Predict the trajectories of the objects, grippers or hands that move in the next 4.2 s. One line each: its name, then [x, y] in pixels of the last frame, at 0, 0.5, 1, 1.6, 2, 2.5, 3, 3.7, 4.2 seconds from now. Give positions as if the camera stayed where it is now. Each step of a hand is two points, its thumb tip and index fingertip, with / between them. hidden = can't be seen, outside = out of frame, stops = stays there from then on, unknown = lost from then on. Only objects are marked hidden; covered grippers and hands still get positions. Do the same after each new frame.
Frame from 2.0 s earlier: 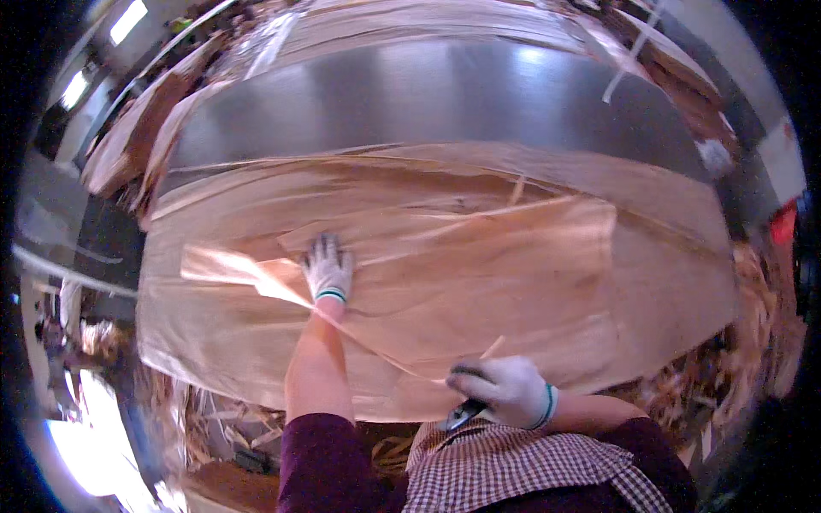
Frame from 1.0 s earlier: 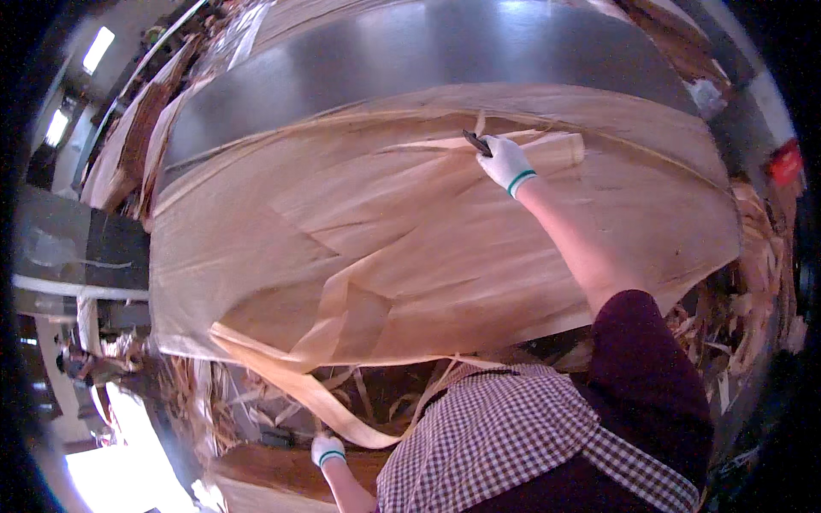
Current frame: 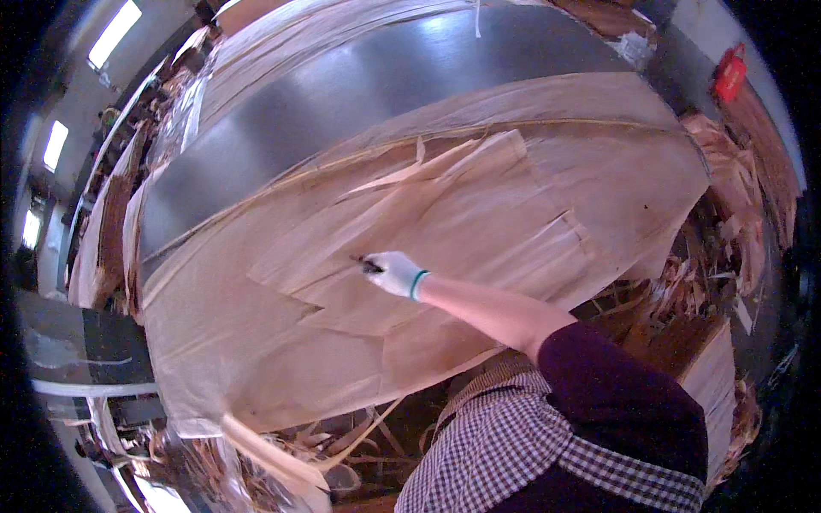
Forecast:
dark utility knife: [368, 265] [465, 152] [487, 163] [695, 153] [715, 72] [611, 59] outside outside [595, 84]
wide veneer offcut: [455, 244] [447, 255] [457, 256] [563, 250] [701, 180] [655, 178] stops
leaf-shaped veneer patch: [321, 256] [321, 256] [332, 252] [359, 237] [356, 243] stops
small rectangular veneer scrap: hidden hidden hidden [442, 227] [429, 237] [528, 216] [579, 222] stops
white perforated tape strip: [477, 18] [477, 18] [477, 18] [477, 18] [477, 18] [477, 18] [477, 18] outside [536, 68]
left hand: [283, 464]/[273, 459] [312, 427]/[290, 415] [358, 266]/[346, 265] [343, 237]/[338, 249] [449, 255]/[427, 231] [532, 237]/[526, 224] [493, 245]/[488, 236] [498, 252]/[495, 242] [538, 66]/[526, 57]
right hand: [367, 270]/[370, 268] [479, 151]/[471, 148] [499, 164]/[496, 163] [691, 158]/[691, 147] [706, 73]/[711, 70] [614, 65]/[612, 61] outside outside [578, 82]/[559, 58]

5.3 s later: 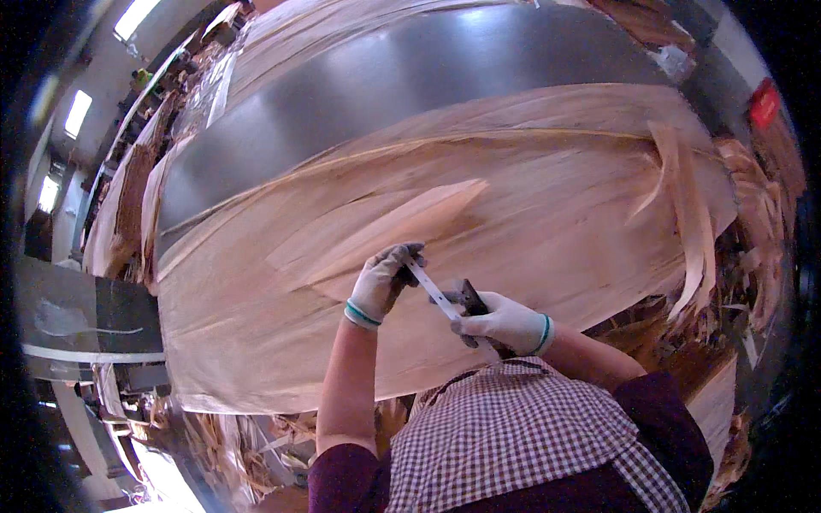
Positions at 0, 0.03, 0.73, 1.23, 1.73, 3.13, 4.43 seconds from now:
dark utility knife: [480, 312] [467, 317] [310, 333] [359, 314] [516, 223] [526, 298] [432, 213]
white perforated tape strip: [440, 298] [432, 304] [303, 304] [336, 308] [493, 200] [491, 275] [417, 194]
left hand: [393, 248]/[412, 245] [382, 256]/[401, 254] [273, 247]/[256, 234] [285, 265]/[279, 248] [457, 211]/[444, 177] [384, 224]/[384, 209] [393, 237]/[386, 211]
right hand: [455, 329]/[443, 315] [443, 335]/[433, 323] [303, 344]/[304, 347] [339, 320]/[341, 323] [496, 209]/[485, 202] [505, 292]/[497, 292] [413, 202]/[414, 209]

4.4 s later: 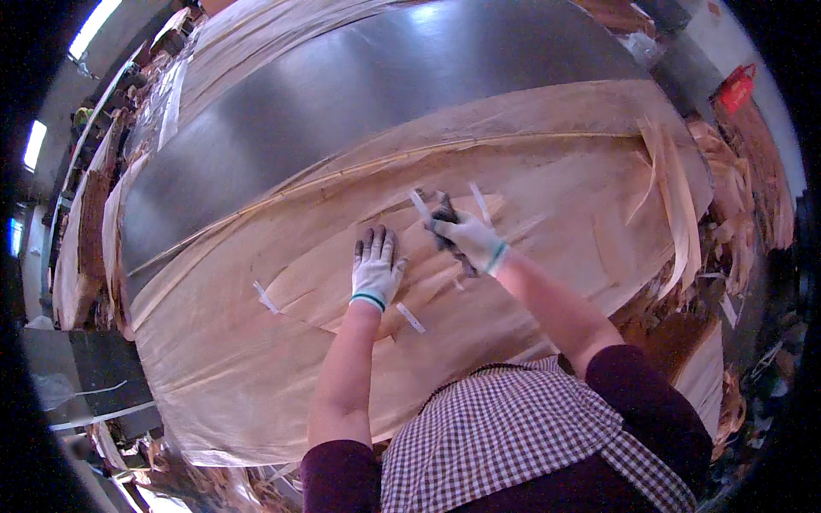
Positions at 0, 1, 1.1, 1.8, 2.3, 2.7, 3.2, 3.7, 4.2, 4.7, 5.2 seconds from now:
dark utility knife: [454, 235] [339, 258] [339, 237] [368, 328] [406, 367] [541, 365] [602, 375] [679, 302] [688, 222] [748, 266] [763, 271]
wide veneer offcut: [672, 192] [672, 192] [672, 192] [672, 192] [672, 192] [672, 192] [672, 192] [672, 192] [672, 201] [722, 240] [750, 233]
white perforated tape strip: [423, 209] [316, 257] [326, 238] [357, 340] [366, 344] hidden hidden hidden hidden hidden hidden
left hand: [402, 259]/[392, 230] [322, 272]/[307, 248] [324, 273]/[313, 249] [353, 344]/[332, 315] [356, 338]/[348, 315] [387, 325]/[360, 299] [472, 210]/[450, 187] [440, 214]/[419, 190] [607, 187]/[594, 154] [701, 197]/[701, 176] [718, 157]/[717, 148]
right hand: [433, 224]/[433, 230] [323, 258]/[334, 261] [335, 246]/[345, 242] [349, 321]/[352, 333] [388, 371]/[397, 375] [525, 378]/[526, 381] [595, 381]/[592, 384] [677, 301]/[674, 299] [689, 224]/[688, 222] [749, 270]/[748, 265] [763, 268]/[763, 268]

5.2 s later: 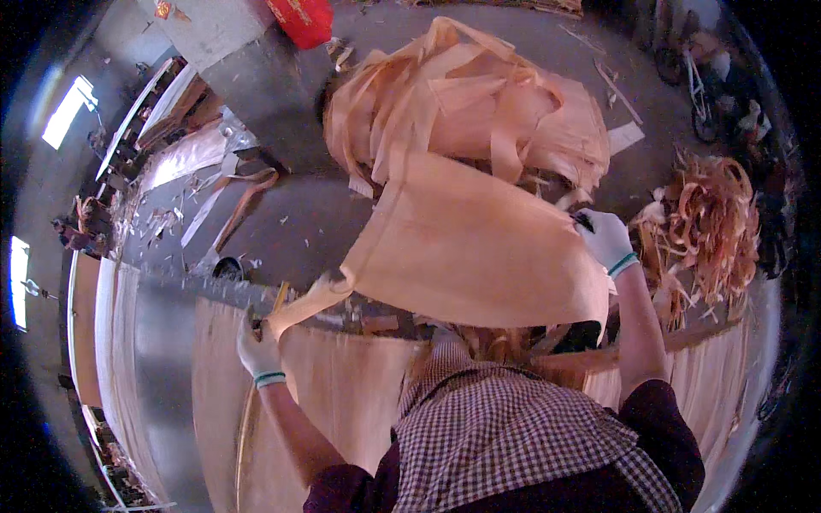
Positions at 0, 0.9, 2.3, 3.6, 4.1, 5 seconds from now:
dark utility knife: [584, 222] hidden [244, 254] [202, 242] [221, 220] [249, 278]
wide veneer offcut: [468, 250] [475, 105] hidden hidden hidden hidden
long bamboo stick: [246, 417] [246, 417] [246, 417] [152, 369] [159, 371] hidden
large veneer sheet: [308, 430] [308, 430] [308, 430] [194, 419] [184, 421] [190, 400]
left hand: [266, 322]/[255, 307] [311, 245]/[312, 246] [236, 268]/[230, 278] [213, 309]/[217, 325] [179, 350]/[179, 350] [169, 303]/[170, 316]
right hand: [578, 223]/[578, 215] [494, 62]/[503, 54] [246, 242]/[251, 250] [205, 241]/[207, 245] [225, 220]/[225, 223] [259, 273]/[259, 276]

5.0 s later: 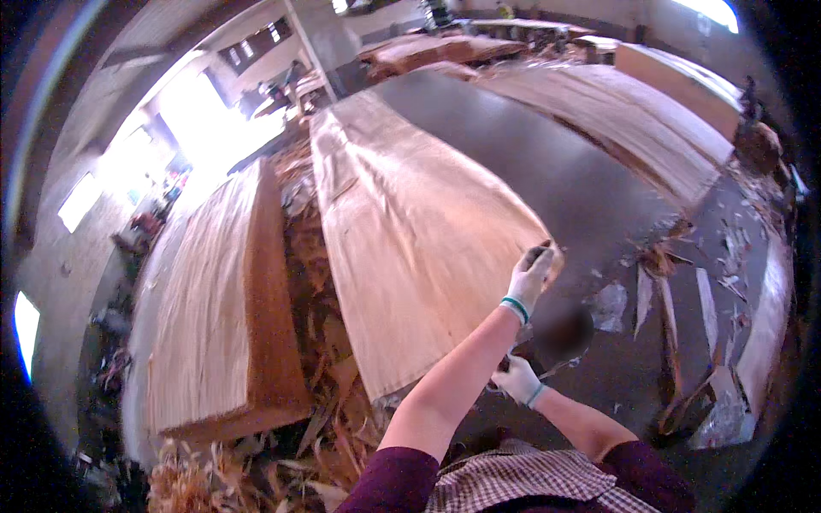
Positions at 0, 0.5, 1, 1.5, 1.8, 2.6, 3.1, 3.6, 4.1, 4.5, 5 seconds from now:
dark utility knife: [504, 364] [348, 437] [288, 457] [298, 377] [278, 357] [256, 407] [250, 408] [267, 384] [274, 407] [268, 385] [278, 385]
large veneer sheet: [410, 231] [302, 313] [213, 344] [182, 321] [177, 311] [191, 332] [199, 328] [197, 332] [201, 334] [202, 327] [211, 328]
left hand: [546, 260]/[540, 249] [336, 387]/[330, 372] [203, 428]/[204, 419] [152, 407]/[151, 400] [150, 398]/[148, 390] [168, 407]/[167, 400] [176, 411]/[181, 414] [170, 410]/[170, 412] [173, 416]/[173, 418] [178, 404]/[179, 406] [175, 408]/[175, 409]
right hand: [493, 378]/[495, 374] [337, 452]/[334, 446] [282, 465]/[291, 460] [314, 364]/[302, 362] [280, 343]/[278, 347] [252, 404]/[255, 403] [252, 397]/[252, 400] [263, 384]/[269, 386] [270, 404]/[273, 405] [262, 381]/[266, 382] [273, 379]/[274, 382]

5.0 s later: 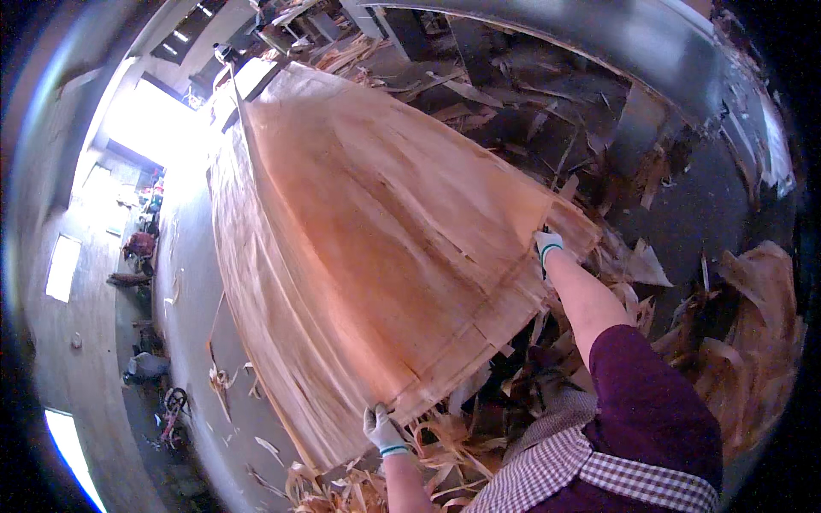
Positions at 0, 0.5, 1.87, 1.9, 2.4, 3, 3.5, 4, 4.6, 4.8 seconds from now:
dark utility knife: [545, 231] [561, 217] [583, 232] [594, 229] [592, 227] [551, 317] [507, 388] [410, 449] [345, 427] [397, 439]
long bamboo stick: hidden hidden hidden hidden hidden hidden hidden [325, 354] [250, 347] [266, 344]
large veneer sheet: [378, 218] [362, 233] [378, 229] [384, 226] [407, 256] [399, 259] [365, 248] [323, 298] [296, 315] [296, 315]
left hand: [378, 406]/[380, 406] [353, 431]/[354, 433] [354, 417]/[357, 419] [354, 413]/[357, 415] [336, 444]/[334, 442] [378, 419]/[352, 418] [363, 414]/[359, 405] [316, 457]/[315, 448] [401, 494]/[403, 489] [399, 488]/[401, 482]
right hand: [532, 229]/[535, 233] [549, 215]/[549, 213] [578, 226]/[583, 224] [582, 225]/[589, 221] [580, 231]/[585, 236] [603, 246]/[597, 251] [503, 401]/[514, 393] [398, 445]/[401, 447] [339, 437]/[347, 425] [389, 447]/[397, 438]

